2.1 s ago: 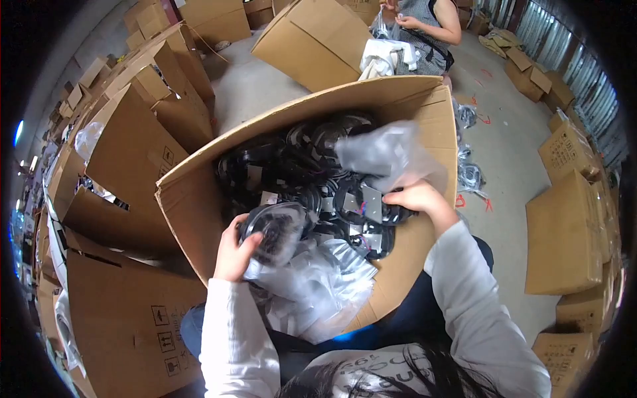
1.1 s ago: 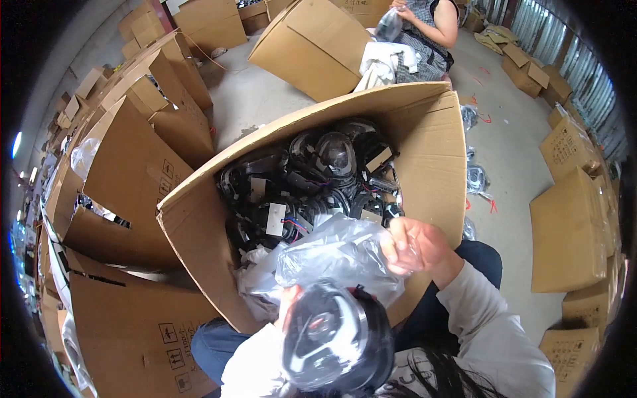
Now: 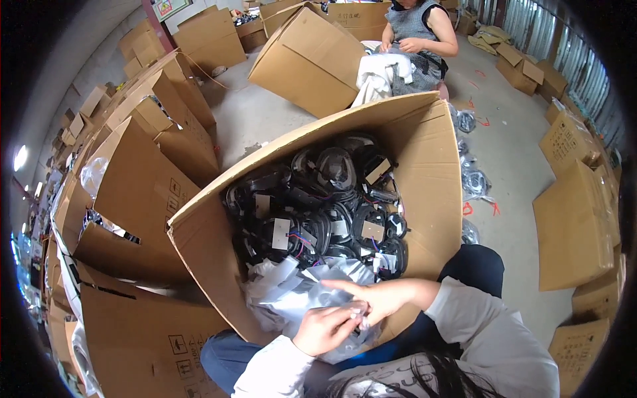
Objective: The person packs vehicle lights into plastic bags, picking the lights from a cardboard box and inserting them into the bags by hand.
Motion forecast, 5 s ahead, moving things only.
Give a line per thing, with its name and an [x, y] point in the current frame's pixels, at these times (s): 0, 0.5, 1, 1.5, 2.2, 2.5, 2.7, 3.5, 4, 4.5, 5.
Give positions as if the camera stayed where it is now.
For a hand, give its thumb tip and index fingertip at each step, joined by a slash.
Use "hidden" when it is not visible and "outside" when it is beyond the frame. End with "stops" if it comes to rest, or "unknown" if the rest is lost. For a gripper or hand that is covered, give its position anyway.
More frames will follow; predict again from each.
black headlight with clear lens: [343, 313] [359, 284] [341, 306] [350, 306] [551, 94] hidden hidden hidden hidden hidden hidden
black headlight with label and wires: [363, 271] [375, 282] hidden hidden [567, 110] hidden hidden hidden hidden hidden hidden
clear plastic bag: [343, 313] [356, 289] [343, 307] [352, 302] [552, 104] hidden hidden hidden hidden hidden hidden
clear plastic bag: hidden hidden hidden hidden hidden hidden [353, 307] [335, 292] [349, 320] [337, 312] [323, 279]
left hand: [357, 325]/[359, 310] [330, 335]/[322, 313] [352, 322]/[367, 303] [387, 359]/[385, 357] [372, 341]/[379, 324] [364, 330]/[366, 314] [360, 320]/[361, 305] [315, 308]/[313, 306] [348, 309]/[349, 306] [366, 331]/[374, 324] [303, 294]/[299, 288]
right hand: [364, 331]/[325, 287] [370, 235]/[374, 216] [360, 320]/[331, 271] [351, 270]/[344, 263] [518, 164]/[500, 149] [503, 173]/[495, 174] [463, 176]/[458, 174] [456, 181]/[459, 175] [348, 326]/[330, 300] [342, 313]/[331, 305] [345, 264]/[338, 267]

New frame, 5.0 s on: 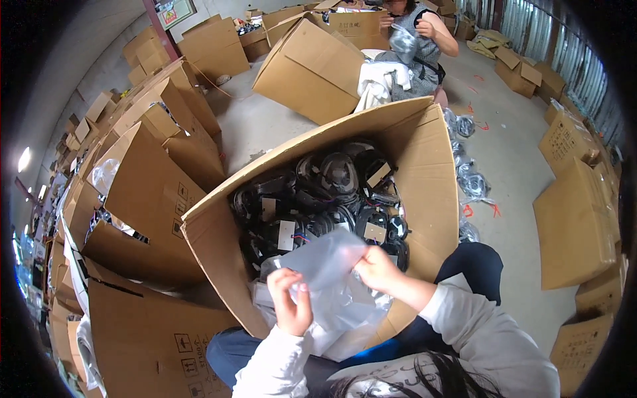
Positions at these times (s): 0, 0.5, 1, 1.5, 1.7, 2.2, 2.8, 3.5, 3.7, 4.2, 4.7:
clear plastic bag: [326, 274] [326, 276] [326, 271] [344, 288] [356, 282] [352, 292] [345, 252] [372, 267] [412, 180] [396, 214] [403, 234]
left hand: [307, 287]/[304, 281] [340, 295]/[345, 291] [338, 288]/[341, 282] [343, 290]/[342, 285] [347, 296]/[346, 289] [358, 306]/[354, 301] [318, 291]/[310, 297] [322, 276]/[318, 280] [317, 273]/[314, 271] [328, 274]/[324, 269] [331, 261]/[326, 247]
right hand: [347, 259]/[340, 263] [350, 255]/[355, 266] [348, 280]/[340, 268] [345, 287]/[346, 283] [343, 290]/[345, 290] [342, 295]/[353, 302] [375, 231]/[371, 216] [377, 267]/[359, 237] [405, 196]/[414, 164] [385, 256]/[391, 245] [388, 260]/[399, 253]

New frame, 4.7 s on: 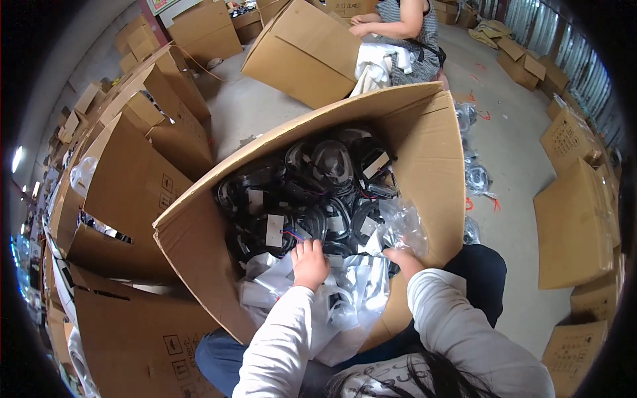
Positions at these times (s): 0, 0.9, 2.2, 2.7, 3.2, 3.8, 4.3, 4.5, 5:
black headlight with white label: [289, 229] [294, 226] [342, 296] [327, 289] [306, 316] [326, 374] [323, 333] [336, 305] [310, 319]
black headlight with tan label: hidden hidden [354, 240] [346, 250] [345, 277] [383, 345] [372, 307] [363, 286] [356, 298]
clear plastic bag: [400, 227] [405, 226] [381, 204] [371, 209] [355, 218] [388, 234] [374, 268] [389, 270] [410, 276]
left hand: [323, 259]/[318, 243] [315, 249]/[309, 225] [301, 301]/[303, 271] [292, 289]/[295, 265] [264, 293]/[293, 265] [309, 328]/[352, 297] [294, 295]/[320, 263] [302, 278]/[323, 268] [280, 280]/[313, 269]
right hand: [383, 254]/[396, 246] [383, 253]/[401, 239] [364, 248]/[365, 224] [364, 257]/[359, 231] [373, 237]/[356, 236] [405, 277]/[384, 294] [436, 253]/[383, 249] [435, 246]/[381, 232] [437, 273]/[409, 287]

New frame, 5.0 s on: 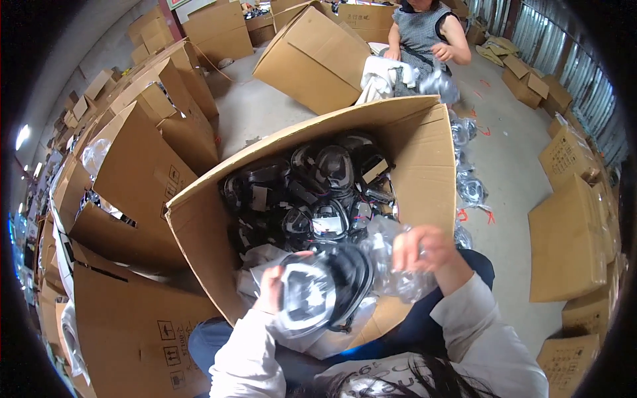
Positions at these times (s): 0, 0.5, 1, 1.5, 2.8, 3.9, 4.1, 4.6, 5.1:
black headlight with white label: [307, 296] [314, 321] [332, 262] [326, 277] [336, 285] [324, 283] [329, 278] [363, 292] [567, 116]
black headlight with tan label: [348, 284] [360, 319] [333, 312] stops
clear plastic bag: [398, 264] [358, 273] [336, 267] [323, 282] [333, 287] [322, 286] [328, 281] [362, 287] [558, 109]
left hand: [279, 266]/[310, 260] [311, 272]/[338, 260] [306, 265]/[280, 260] [337, 312]/[353, 295] [353, 328]/[362, 305] [336, 315]/[353, 296] [344, 312]/[350, 296] [349, 327]/[350, 321] [337, 302]/[327, 274]
right hand: [423, 262]/[397, 273] [430, 295]/[374, 308] [385, 274]/[355, 243] [351, 307]/[343, 240] [364, 313]/[333, 269] [346, 318]/[337, 301] [345, 291]/[337, 282] [359, 230]/[363, 252] [541, 200]/[528, 184]

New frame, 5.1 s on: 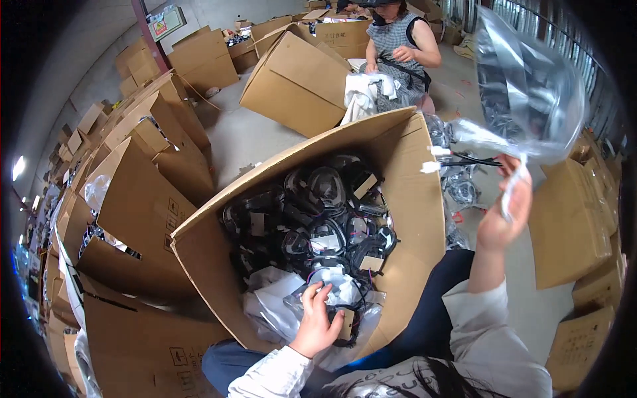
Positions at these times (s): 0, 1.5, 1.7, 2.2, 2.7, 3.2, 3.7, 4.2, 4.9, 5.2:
black headlight with tan label: [343, 324] [343, 324] [343, 324] [343, 324] [343, 324] [343, 324] [343, 324] [337, 322] [338, 325] [322, 303]
black headlight with clear lens: [369, 259] [369, 259] [369, 259] [369, 259] [369, 259] [369, 259] [369, 259] [369, 259] [366, 258] [360, 232]
clear plastic bag: hidden [298, 310] [303, 308] [310, 309] [314, 270] [329, 262] [349, 258] [389, 213] [386, 233] [386, 210]
left hand: [340, 313]/[328, 288] [288, 281]/[290, 285] [328, 307]/[332, 303] [365, 331]/[371, 318] [319, 296]/[315, 294] [288, 291]/[284, 293] [292, 285]/[285, 281] [320, 310]/[312, 300] [334, 321]/[315, 304] [314, 301]/[296, 276]
right hand: [522, 191]/[507, 178] [334, 313]/[329, 296] [321, 336]/[312, 307] [376, 328]/[363, 316] [340, 273]/[338, 266] [379, 232]/[385, 232] [374, 214]/[374, 208] [376, 248]/[360, 237] [379, 265]/[374, 245] [368, 242]/[370, 212]

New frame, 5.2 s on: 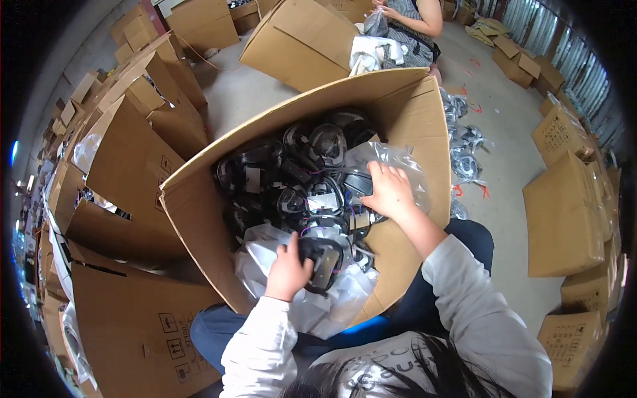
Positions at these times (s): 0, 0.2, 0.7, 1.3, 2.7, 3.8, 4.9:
black headlight with tan label: [318, 264] [313, 242] [312, 244] [317, 238] [353, 262] [339, 261] [360, 265]
black headlight with clear lens: [362, 189] [350, 200] [313, 231] [318, 224] [329, 256] [331, 254] [354, 258]
clear plastic bag: [390, 169] [375, 167] [356, 145] [358, 201] [355, 235] [336, 258] [358, 255]
left hand: [309, 262]/[291, 235] [290, 245]/[278, 231] [293, 239]/[283, 224] [271, 250]/[269, 215] [292, 238]/[321, 235] [330, 276]/[345, 255] [339, 300]/[346, 284]
right hand: [369, 202]/[373, 170] [359, 224]/[356, 185] [347, 230]/[349, 185] [355, 206]/[345, 198] [427, 205]/[393, 235] [354, 256]/[336, 196] [356, 215]/[373, 222]

